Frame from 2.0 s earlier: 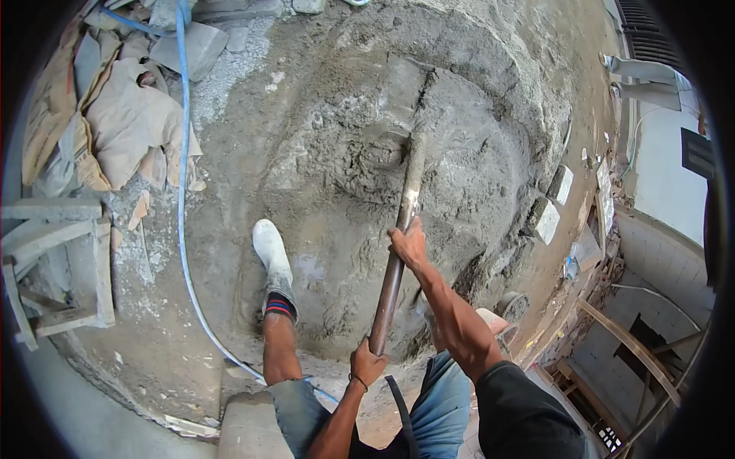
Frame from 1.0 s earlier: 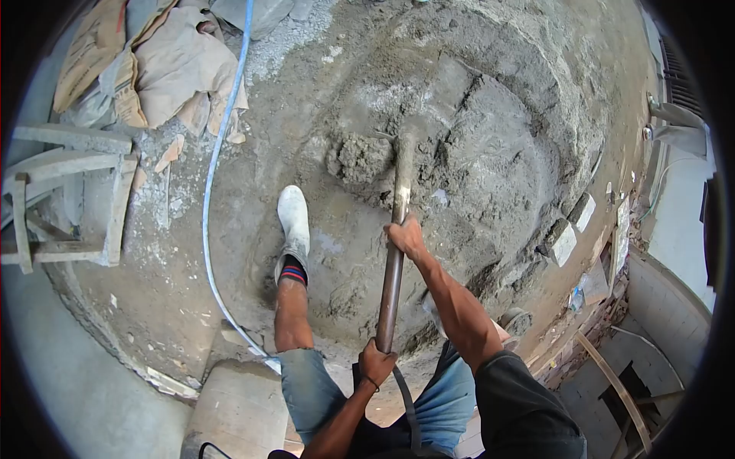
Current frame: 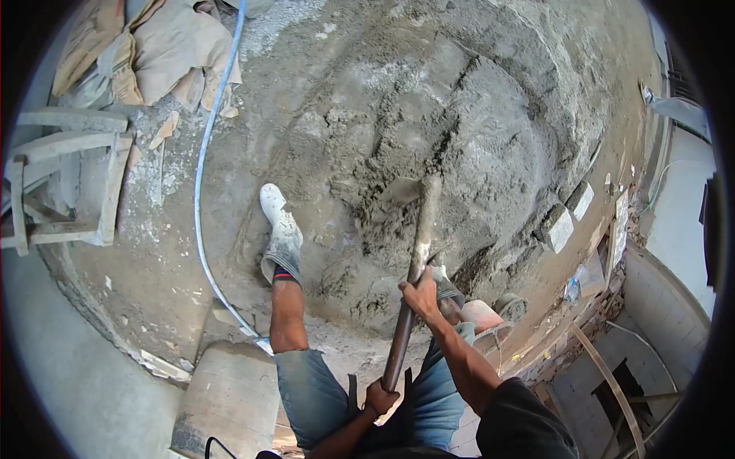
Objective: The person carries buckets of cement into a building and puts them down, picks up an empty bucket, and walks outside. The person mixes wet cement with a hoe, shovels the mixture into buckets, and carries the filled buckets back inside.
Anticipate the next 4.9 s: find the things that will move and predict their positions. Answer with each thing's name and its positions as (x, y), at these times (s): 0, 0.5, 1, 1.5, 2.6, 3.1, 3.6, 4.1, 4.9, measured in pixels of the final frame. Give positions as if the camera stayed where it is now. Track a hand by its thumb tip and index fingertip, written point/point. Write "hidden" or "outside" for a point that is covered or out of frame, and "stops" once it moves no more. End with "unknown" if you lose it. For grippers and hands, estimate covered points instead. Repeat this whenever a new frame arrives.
wooden-handled hoe: (418, 264) (327, 128) (338, 220) (467, 185) (373, 234) (443, 291) (400, 301) (395, 310) (552, 423)
left hand: (395, 389)/(389, 383) (271, 253)/(266, 243) (375, 354)/(367, 351) (421, 319)/(413, 310) (384, 359)/(379, 357) (402, 400)/(394, 391) (395, 398)/(391, 397) (400, 395)/(394, 395) outside
right hand: (405, 279)/(422, 267) (338, 115)/(342, 121) (332, 222)/(347, 211) (460, 181)/(467, 178) (369, 233)/(385, 223) (427, 309)/(443, 300) (398, 288)/(401, 290) (386, 294)/(387, 297) (539, 420)/(538, 419)

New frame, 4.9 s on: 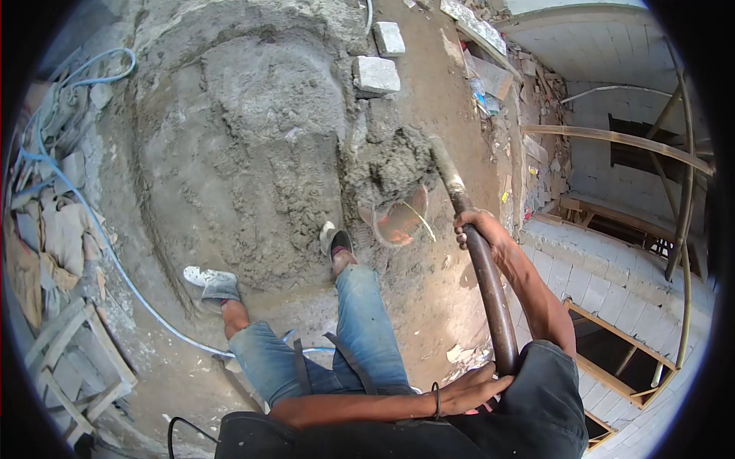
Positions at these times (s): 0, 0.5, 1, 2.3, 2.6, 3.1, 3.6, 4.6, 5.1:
wooden-handled hoe: (463, 212) (406, 238) (395, 180) (382, 231) (471, 241) (409, 248) (236, 162) (195, 217) (268, 275)
left hand: (509, 375)/(496, 383) (333, 315)/(331, 303) (355, 297)/(349, 283) (430, 397)/(433, 375) (435, 404)/(426, 382) (321, 319)/(319, 306) (244, 265)/(234, 259) (232, 302)/(225, 301) (336, 334)/(333, 335)
right hand: (457, 224)/(459, 223) (402, 235)/(404, 234) (385, 172)/(390, 170) (382, 243)/(386, 241) (455, 248)/(463, 245) (399, 239)/(407, 238) (235, 165)/(238, 165) (197, 222)/(200, 216) (268, 282)/(273, 271)

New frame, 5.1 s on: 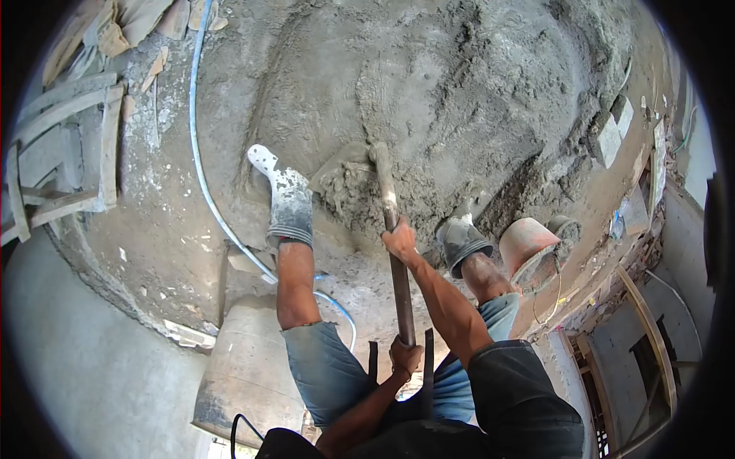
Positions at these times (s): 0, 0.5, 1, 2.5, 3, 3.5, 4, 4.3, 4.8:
wooden-handled hoe: (392, 224) (488, 174) (428, 262) (602, 314) (470, 237) (451, 268) (608, 353) (588, 375) (579, 362)
left hand: (417, 347)/(410, 343) (429, 324)/(423, 318) (450, 375)/(443, 375) (478, 368)/(483, 348) (428, 352)/(424, 347) (481, 378)/(474, 377) outside/(513, 457) (470, 439)/(471, 422) (448, 380)/(451, 369)
right hand: (386, 232)/(398, 223) (472, 189)/(491, 184) (414, 248)/(419, 251) (606, 307)/(610, 303) (461, 239)/(471, 237) (428, 251)/(430, 250) (596, 361)/(599, 353) (580, 367)/(582, 370) (571, 355)/(577, 355)

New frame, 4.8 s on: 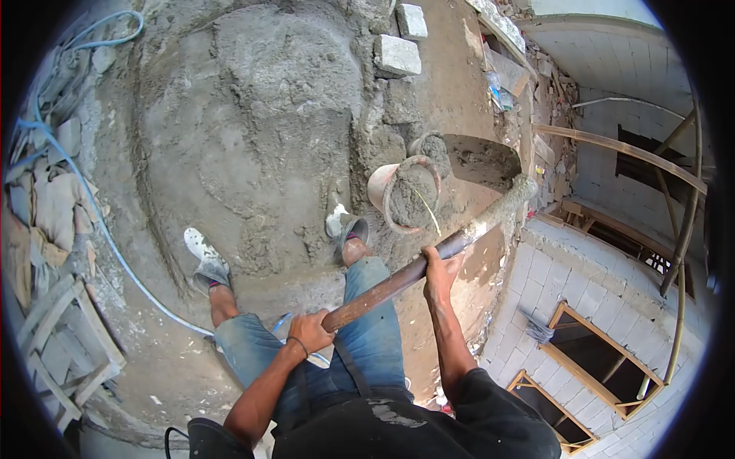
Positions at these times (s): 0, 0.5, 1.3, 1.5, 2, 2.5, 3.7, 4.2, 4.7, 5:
wooden-handled hoe: (450, 246) (292, 204) (324, 263) (389, 249) (444, 242) (429, 242) (243, 178) (228, 189) stops
left hand: (329, 330)/(326, 321) (274, 320)/(265, 316) (336, 319)/(325, 295) (441, 392)/(424, 339) (351, 353)/(353, 323) (317, 338)/(318, 322) (354, 214)/(356, 192) (388, 159)/(387, 150) (433, 136)/(427, 138) (452, 140)/(449, 147)
right hand: (428, 247)/(444, 242) (275, 211)/(281, 206) (309, 258)/(310, 259) (378, 250)/(379, 250) (435, 249)/(449, 249) (430, 248)/(447, 242) (450, 230)/(428, 227) (449, 223)/(436, 219) (445, 230)/(442, 229) (439, 240)/(438, 229)

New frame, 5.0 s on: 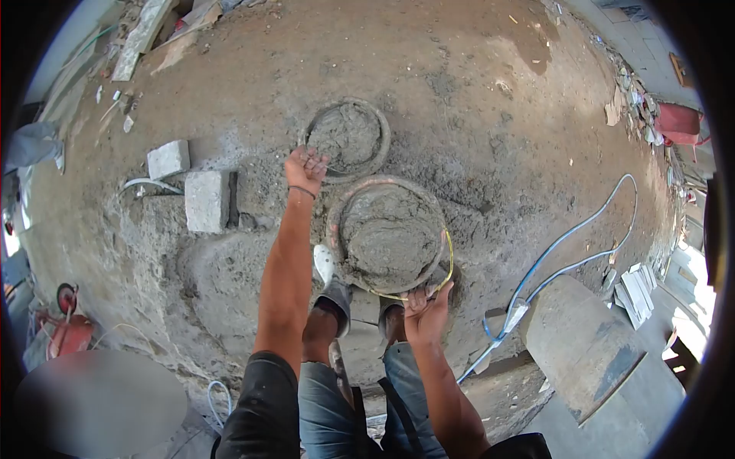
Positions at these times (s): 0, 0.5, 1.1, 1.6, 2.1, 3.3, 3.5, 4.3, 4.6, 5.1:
pink bucket with yellow handle: (388, 235) (387, 235) (388, 230) (394, 231) (460, 208) (542, 132) (582, 144) (628, 192) (648, 202) (662, 213)
small dark gray bucket: (346, 138) (293, 171) (218, 350) (170, 332) (195, 51) outside (562, 12) (642, 106) (648, 121) (666, 151)
left hand: (301, 145)/(313, 153) (257, 193)/(251, 209) (184, 385)/(185, 388) (136, 354)/(144, 349) (130, 54)/(137, 58) outside outside (658, 103)/(656, 103) (662, 117)/(661, 116) (676, 148)/(676, 148)
right hand: (452, 284)/(432, 293) (453, 285)/(435, 285) (431, 255)/(424, 266) (396, 280)/(397, 261) (507, 244)/(504, 246) (604, 119)/(599, 119) (638, 142)/(638, 140) (656, 192)/(656, 194) (672, 200)/(672, 202) (681, 214)/(680, 216)

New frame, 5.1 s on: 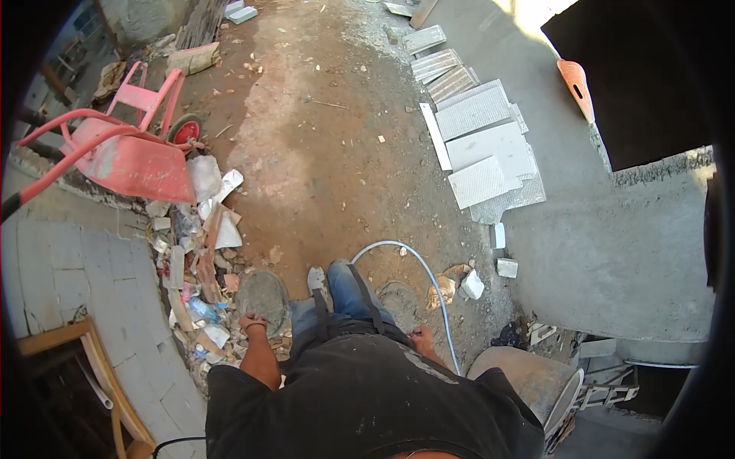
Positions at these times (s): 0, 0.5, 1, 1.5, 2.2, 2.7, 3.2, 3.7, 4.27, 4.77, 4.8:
pink bucket with yellow handle: (397, 306) (374, 170) (356, 78) (353, 23) outside outside outside outside outside outside outside
small dark gray bucket: (263, 301) (239, 179) (243, 83) (266, 24) outside outside outside outside outside outside outside
left hand: (246, 315)/(247, 318) (223, 179)/(222, 187) (226, 84)/(225, 90) (252, 23)/(252, 26) outside outside outside outside outside outside outside
right hand: (410, 333)/(413, 332) (383, 198)/(385, 198) (368, 87)/(368, 87) (360, 23)/(361, 25) outside outside outside outside outside outside outside

